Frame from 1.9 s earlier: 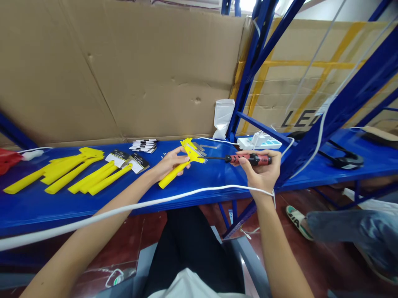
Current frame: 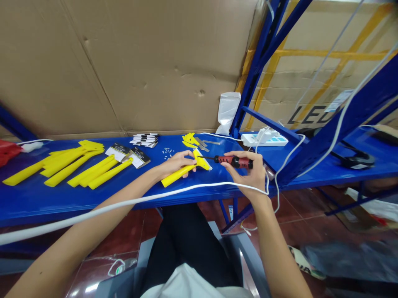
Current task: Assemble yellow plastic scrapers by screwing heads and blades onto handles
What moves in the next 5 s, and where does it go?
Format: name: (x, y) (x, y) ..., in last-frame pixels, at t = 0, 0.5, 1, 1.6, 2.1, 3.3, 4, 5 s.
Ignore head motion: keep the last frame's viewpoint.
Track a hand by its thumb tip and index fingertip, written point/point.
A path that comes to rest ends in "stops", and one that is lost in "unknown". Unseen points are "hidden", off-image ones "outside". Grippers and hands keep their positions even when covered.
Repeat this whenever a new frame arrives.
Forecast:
right hand: (221, 165)/(237, 156) (223, 166)/(234, 153) (219, 165)/(231, 158) (220, 167)/(231, 154) (218, 163)/(230, 148) (222, 163)/(230, 144) (217, 165)/(232, 146) (216, 162)/(231, 152)

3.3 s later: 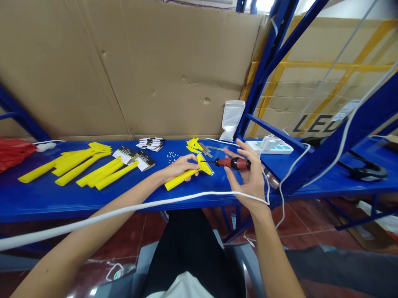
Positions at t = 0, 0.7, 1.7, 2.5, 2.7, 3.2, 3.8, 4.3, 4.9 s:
yellow plastic scraper: (185, 175) (186, 175) (186, 175) (185, 174) (186, 175) (185, 175) (186, 175) (182, 165) (174, 161)
left hand: (203, 166)/(197, 162) (204, 166)/(197, 162) (203, 166)/(196, 162) (203, 166)/(196, 161) (203, 166)/(196, 161) (203, 165)/(195, 161) (203, 165)/(195, 160) (195, 153)/(189, 150) (189, 143)/(187, 151)
right hand: (225, 169)/(234, 151) (221, 171)/(236, 153) (220, 168)/(235, 158) (221, 168)/(233, 158) (220, 169)/(228, 161) (218, 168)/(228, 162) (220, 166)/(229, 160) (215, 171)/(225, 165) (216, 161)/(222, 167)

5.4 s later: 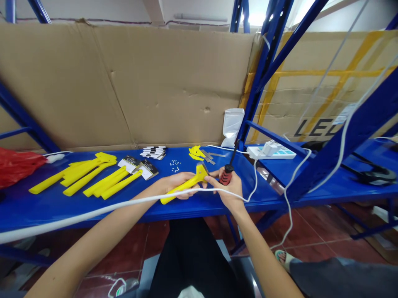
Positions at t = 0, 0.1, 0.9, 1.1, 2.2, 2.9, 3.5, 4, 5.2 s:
red and black screwdriver: (228, 170) (237, 167) (242, 164) (240, 166) (270, 162) (269, 163) (260, 166) (258, 165) (263, 168)
yellow plastic scraper: (185, 185) (192, 182) (192, 167) (195, 174) (223, 160) (226, 156) (222, 155) (219, 159) (224, 156)
black and white card sleeve: hidden hidden hidden hidden (166, 140) (179, 152) (194, 158) (193, 153) (187, 150)
left hand: (202, 177)/(200, 187) (203, 172)/(204, 186) (196, 162)/(200, 172) (199, 167)/(203, 179) (163, 142)/(163, 144) (180, 156)/(179, 154) (194, 175)/(191, 163) (193, 166)/(193, 163) (184, 158)/(181, 152)
right hand: (204, 175)/(220, 177) (210, 171)/(227, 174) (227, 162)/(230, 168) (219, 169)/(231, 171) (247, 159)/(252, 159) (248, 159)/(252, 160) (241, 159)/(247, 164) (240, 161)/(245, 164) (243, 160)/(250, 167)

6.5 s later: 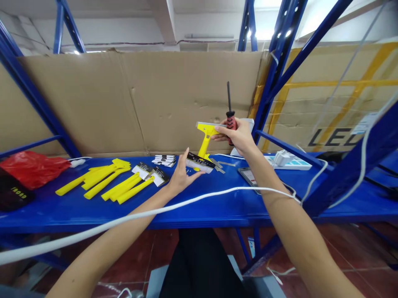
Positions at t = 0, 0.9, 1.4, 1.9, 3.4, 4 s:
red and black screwdriver: (231, 118) (215, 128) (215, 144) (214, 146) (217, 145) (207, 148)
yellow plastic scraper: (205, 144) (198, 155) (193, 170) (189, 171) (182, 164) (180, 168)
black and white card sleeve: (200, 163) (197, 157) (199, 163) (197, 157) (188, 145) (186, 149)
left hand: (204, 174)/(189, 149) (191, 159)/(188, 160) (196, 157)/(196, 169) (197, 162)/(196, 163) (188, 152)/(187, 156) (183, 149)/(183, 159)
right hand: (212, 127)/(222, 126) (202, 135)/(208, 136) (202, 147)/(209, 150) (202, 147)/(209, 152) (208, 141)/(207, 147) (201, 145)/(200, 154)

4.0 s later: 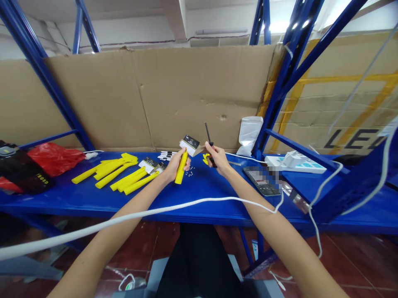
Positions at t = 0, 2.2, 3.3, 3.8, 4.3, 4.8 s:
red and black screwdriver: (211, 145) (225, 145) (222, 153) (229, 145) (241, 138) (210, 150)
yellow plastic scraper: (183, 164) (135, 182) stops
black and white card sleeve: (190, 145) (153, 168) stops
yellow plastic scraper handle: hidden (102, 171) (183, 147) (182, 159) (186, 163) (186, 172)
metal scraper blade: hidden hidden (218, 159) (221, 151) (226, 133) (199, 149)
left hand: (187, 145)/(187, 155) (122, 167)/(116, 168) (189, 136)/(185, 138) (189, 150)/(186, 151) (194, 155)/(194, 151) (203, 159)/(202, 160)
right hand: (204, 142)/(204, 151) (216, 142)/(220, 150) (221, 161)/(222, 157) (225, 153)/(227, 151) (226, 137)/(233, 140) (200, 154)/(205, 153)

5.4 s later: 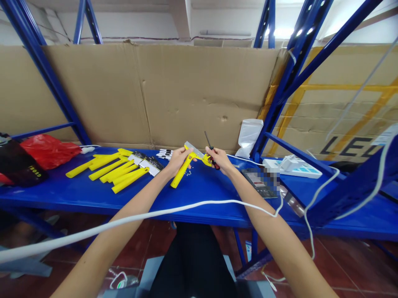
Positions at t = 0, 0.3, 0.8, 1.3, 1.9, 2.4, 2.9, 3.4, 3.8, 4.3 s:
red and black screwdriver: (211, 150) (215, 154) (207, 159) (207, 153) (224, 147) (226, 146) (209, 151) stops
metal scraper blade: (194, 150) (189, 143) (192, 147) (191, 147) (195, 153) stops
yellow plastic head plate: hidden hidden (209, 156) (206, 157) (211, 147) (214, 140) (197, 151) (195, 151) (195, 153) (196, 156)
left hand: (196, 147)/(194, 151) (190, 142)/(187, 144) (194, 145)/(191, 147) (192, 144)/(189, 147) (196, 152)/(194, 153) (196, 153)/(195, 154) (194, 153)/(195, 152) (195, 153)/(195, 152) (195, 155)/(195, 153) (198, 156)/(198, 156)
right hand: (204, 146)/(208, 155) (211, 162)/(216, 159) (206, 163)/(206, 160) (205, 157)/(209, 156) (211, 145)/(218, 146) (214, 140)/(221, 144) (197, 151)/(204, 156) (198, 149)/(211, 158) (198, 153)/(202, 152) (196, 156)/(202, 157)

